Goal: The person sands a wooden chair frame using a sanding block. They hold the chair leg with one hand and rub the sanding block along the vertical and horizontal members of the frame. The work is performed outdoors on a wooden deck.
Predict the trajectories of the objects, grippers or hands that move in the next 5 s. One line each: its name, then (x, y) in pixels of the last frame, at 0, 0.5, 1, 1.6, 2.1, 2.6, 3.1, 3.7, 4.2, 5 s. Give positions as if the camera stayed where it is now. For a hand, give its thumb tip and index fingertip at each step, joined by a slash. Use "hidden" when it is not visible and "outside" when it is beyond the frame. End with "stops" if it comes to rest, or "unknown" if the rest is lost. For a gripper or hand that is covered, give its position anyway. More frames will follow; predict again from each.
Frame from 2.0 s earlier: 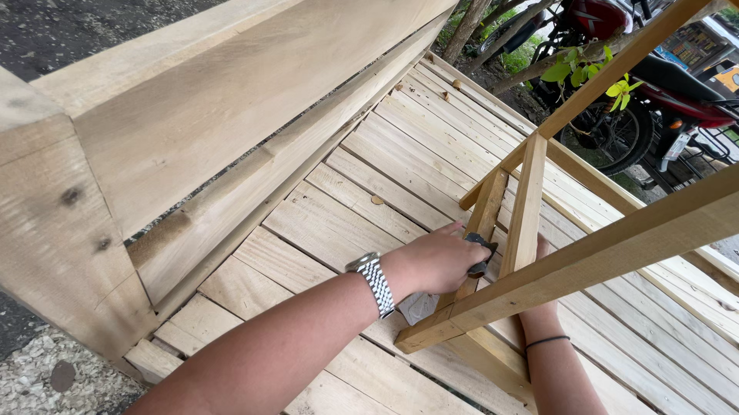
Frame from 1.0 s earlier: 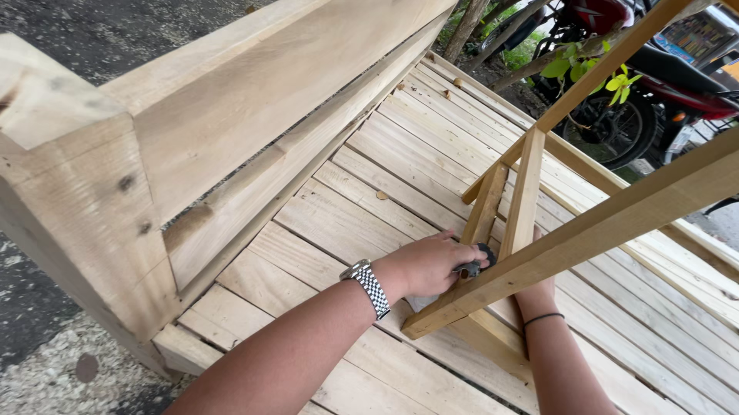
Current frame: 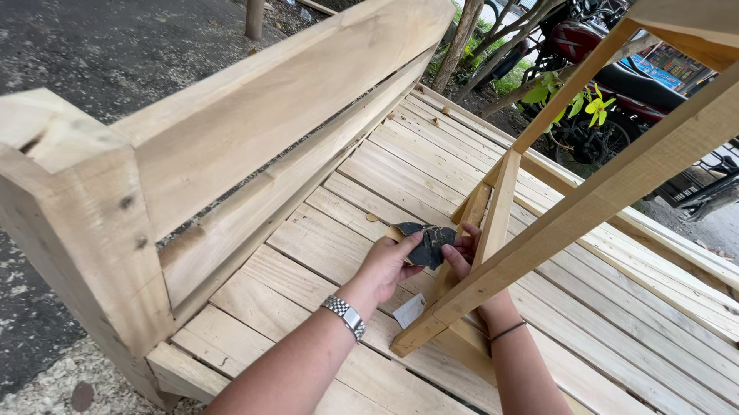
dark folded sandpaper: (425, 243) (416, 252) (429, 250) (423, 265) (426, 262) (421, 266) (439, 260) (465, 249) (463, 264) hidden
left hand: (416, 234)/(418, 244) (400, 234)/(406, 239) (434, 254)/(421, 246) (403, 249)/(409, 249) (415, 256)/(415, 251) (420, 256)/(424, 251) (440, 254)/(429, 235) (449, 265)/(462, 257) (452, 284)/(464, 270) (470, 240)/(468, 239)
right hand: (447, 250)/(462, 226) (420, 278)/(422, 244) (442, 259)/(443, 261) (462, 264)/(442, 255) (463, 260)/(451, 242) (442, 258)/(458, 254) (448, 263)/(450, 250) (517, 245)/(512, 241) (521, 245)/(512, 241) (506, 250)/(505, 239)

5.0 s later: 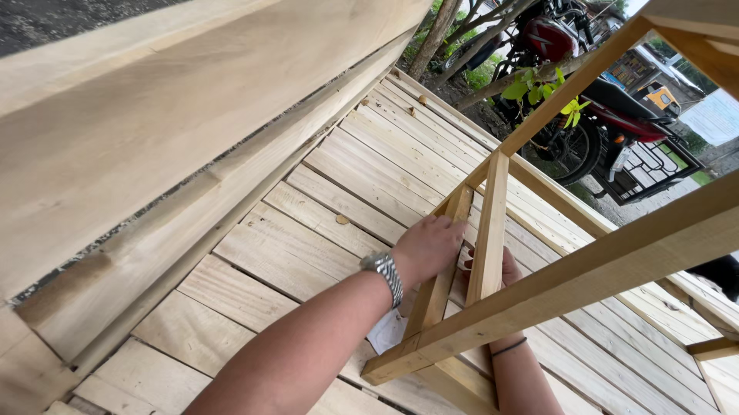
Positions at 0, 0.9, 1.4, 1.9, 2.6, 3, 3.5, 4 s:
dark folded sandpaper: hidden (463, 232) (461, 232) (459, 238) (459, 231) (453, 244) (431, 288) (398, 342)
left hand: (450, 247)/(447, 246) (454, 235)/(467, 230) (451, 232)/(468, 230) (449, 232)/(463, 236) (457, 239)/(462, 239) (438, 254)/(463, 249) (411, 303)/(438, 285) (385, 354)/(399, 347)
right hand: (486, 258)/(485, 246) (491, 259)/(482, 249) (490, 260)/(479, 252) (483, 260)/(474, 253) (488, 262)/(477, 250) (496, 252)/(488, 245) (494, 250)/(485, 245) (465, 247)/(475, 233)

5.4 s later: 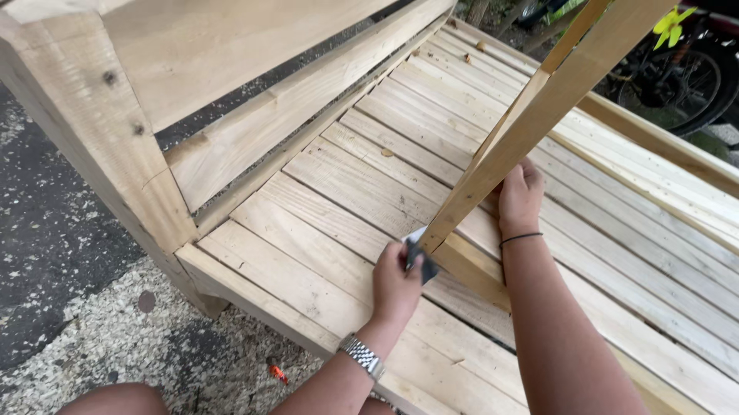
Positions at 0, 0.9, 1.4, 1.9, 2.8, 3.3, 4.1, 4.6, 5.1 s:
dark folded sandpaper: (419, 261) (417, 252) (434, 232) (426, 241) (455, 211) (480, 181) (533, 88) (481, 162) (474, 183)
left hand: (430, 251)/(421, 253) (420, 250)/(416, 247) (429, 236)/(422, 235) (438, 227)/(432, 228) (467, 205)/(464, 202) (491, 171)/(490, 156) (459, 140)/(505, 161) (441, 135)/(501, 169) (459, 139)/(492, 161)
right hand: (511, 157)/(499, 163) (507, 156)/(491, 156) (507, 155)/(492, 159) (496, 155)/(484, 161) (498, 177)/(496, 167) (526, 184)/(514, 178) (544, 148)/(518, 108) (527, 178)/(502, 140) (494, 209)/(482, 182)

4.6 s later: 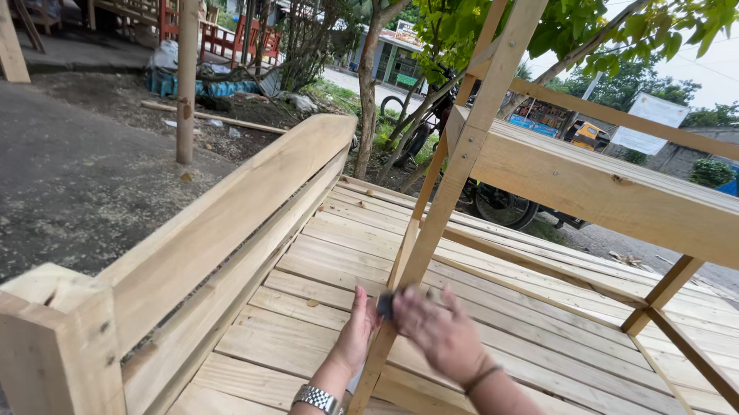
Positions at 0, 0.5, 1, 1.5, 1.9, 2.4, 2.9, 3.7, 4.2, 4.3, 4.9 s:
dark folded sandpaper: (390, 304) (390, 319) (430, 239) (439, 218) (437, 215) (421, 262) (389, 332) (387, 332) (386, 346) (400, 300) (426, 234)
left hand: (357, 287)/(406, 299) (371, 287)/(399, 294) (397, 295)/(395, 289) (395, 308)/(395, 285) (398, 308)/(395, 285) (388, 298)/(392, 286) (386, 299)/(389, 293) stops
right hand: (422, 308)/(398, 287) (410, 335)/(395, 317) (437, 238)/(433, 240) (448, 218)/(442, 222) (451, 208)/(441, 216) (430, 254)/(422, 259) (409, 305)/(405, 313) (402, 315)/(400, 315) (402, 314)/(396, 304) (413, 290)/(407, 290) (435, 236)/(430, 241)

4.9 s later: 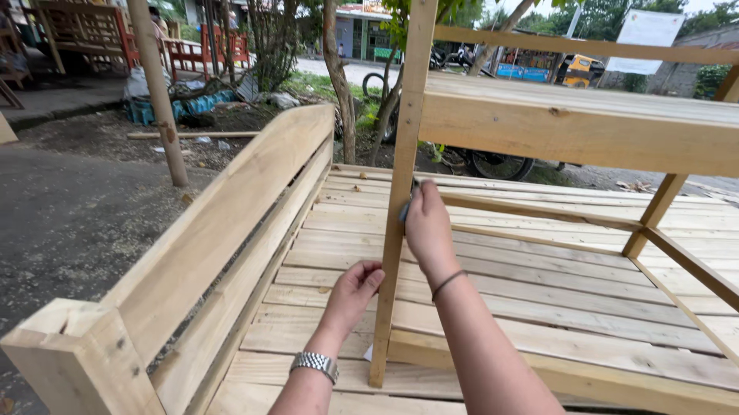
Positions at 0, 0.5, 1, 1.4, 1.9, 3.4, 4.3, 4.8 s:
dark folded sandpaper: (409, 203) (407, 230) (400, 247) (405, 207) (376, 335) (393, 191) (385, 163) (398, 151)
left hand: (381, 273)/(386, 267) (383, 273)/(387, 269) (382, 271)/(387, 265) (381, 272)/(386, 266) (380, 305)/(382, 310) (389, 202)/(392, 187) (386, 184)/(389, 170) (395, 177)/(394, 153)
right hand: (417, 203)/(414, 209) (415, 219)/(411, 221) (408, 237)/(409, 241) (415, 207)/(413, 215) (390, 316)/(388, 317) (408, 320)/(420, 294) (360, 306)/(381, 277) (366, 302)/(396, 276)

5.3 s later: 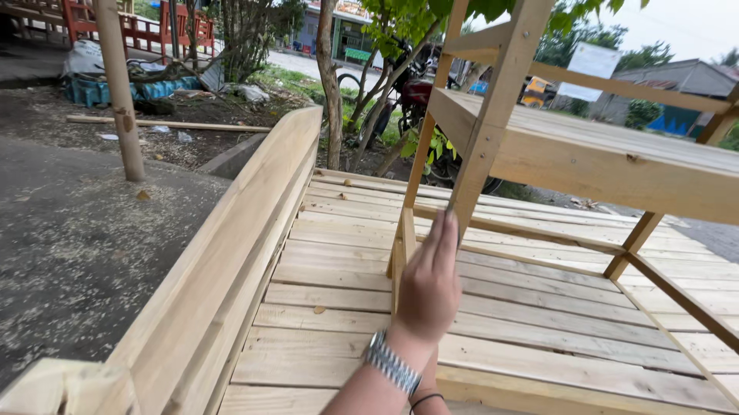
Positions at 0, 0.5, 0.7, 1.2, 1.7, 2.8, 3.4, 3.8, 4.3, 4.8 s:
dark folded sandpaper: (447, 196) (451, 215) (454, 205) (452, 185) (452, 185) (433, 233) (438, 222) (417, 269) (412, 277) (415, 260)
left hand: (446, 244)/(449, 212) (444, 241)/(449, 207) (446, 213)/(456, 199) (444, 194)/(458, 189) (441, 188)/(455, 182) (433, 218)/(448, 231) (433, 216)/(439, 236) (418, 257)/(424, 269) (409, 279)/(414, 288) (410, 259)/(415, 272)
right hand: (401, 326)/(409, 314) (406, 328)/(416, 316) (395, 330)/(417, 309) (398, 327)/(411, 310) (401, 327)/(414, 302) (400, 329)/(414, 306) (398, 330)/(414, 302) (385, 326)/(414, 299) (391, 326)/(413, 303) (389, 325)/(408, 304)

